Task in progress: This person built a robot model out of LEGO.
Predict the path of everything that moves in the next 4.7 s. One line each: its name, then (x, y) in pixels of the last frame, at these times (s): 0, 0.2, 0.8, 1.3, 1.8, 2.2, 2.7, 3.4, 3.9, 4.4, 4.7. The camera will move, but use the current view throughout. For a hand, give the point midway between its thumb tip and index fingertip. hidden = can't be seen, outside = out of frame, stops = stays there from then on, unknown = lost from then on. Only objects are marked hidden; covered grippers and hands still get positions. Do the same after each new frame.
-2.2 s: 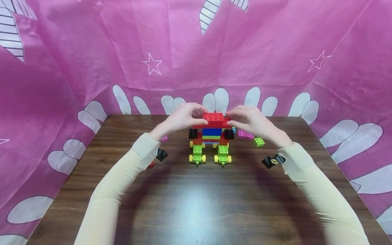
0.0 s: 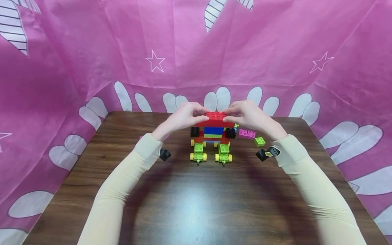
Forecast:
left hand: (214, 115) (214, 115) (214, 115) (214, 116) (213, 116) (213, 115) (211, 116) (190, 114) (160, 126) (145, 139) (144, 141)

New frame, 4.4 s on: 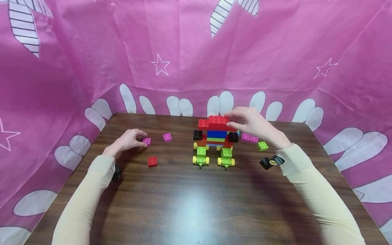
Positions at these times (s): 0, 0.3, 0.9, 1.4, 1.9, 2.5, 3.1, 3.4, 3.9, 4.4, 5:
pink square LEGO brick: (146, 142) (146, 141) (147, 135) (163, 127) (181, 120) (193, 118) (196, 119) stops
left hand: (149, 141) (147, 142) (148, 137) (163, 129) (182, 120) (194, 119) (198, 120) (200, 120) (201, 121) stops

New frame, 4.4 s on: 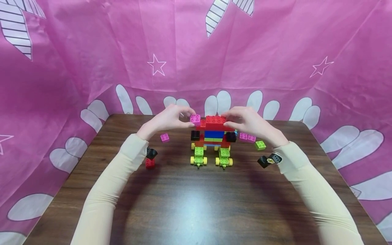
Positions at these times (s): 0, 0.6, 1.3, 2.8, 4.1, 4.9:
pink square LEGO brick: (165, 137) (165, 137) (165, 137) (165, 137) (164, 137) (167, 124)
left hand: (198, 122) (200, 121) (200, 121) (167, 131) (167, 139) (168, 126)

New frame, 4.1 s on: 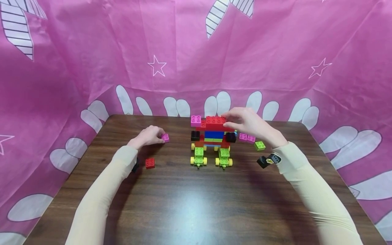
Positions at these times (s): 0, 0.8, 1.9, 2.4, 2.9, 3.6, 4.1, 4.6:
pink square LEGO brick: (165, 137) (167, 125) (180, 113) (185, 113) (186, 113) (190, 114) stops
left hand: (167, 139) (169, 126) (182, 113) (187, 114) (190, 115) (192, 117) stops
right hand: (227, 121) (227, 121) (224, 120) (208, 120) (202, 121) stops

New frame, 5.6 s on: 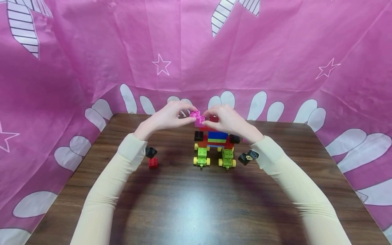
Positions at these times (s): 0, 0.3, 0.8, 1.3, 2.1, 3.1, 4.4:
right hand: (206, 122) (206, 122) (206, 122) (206, 122) (206, 122) (247, 114) (259, 139)

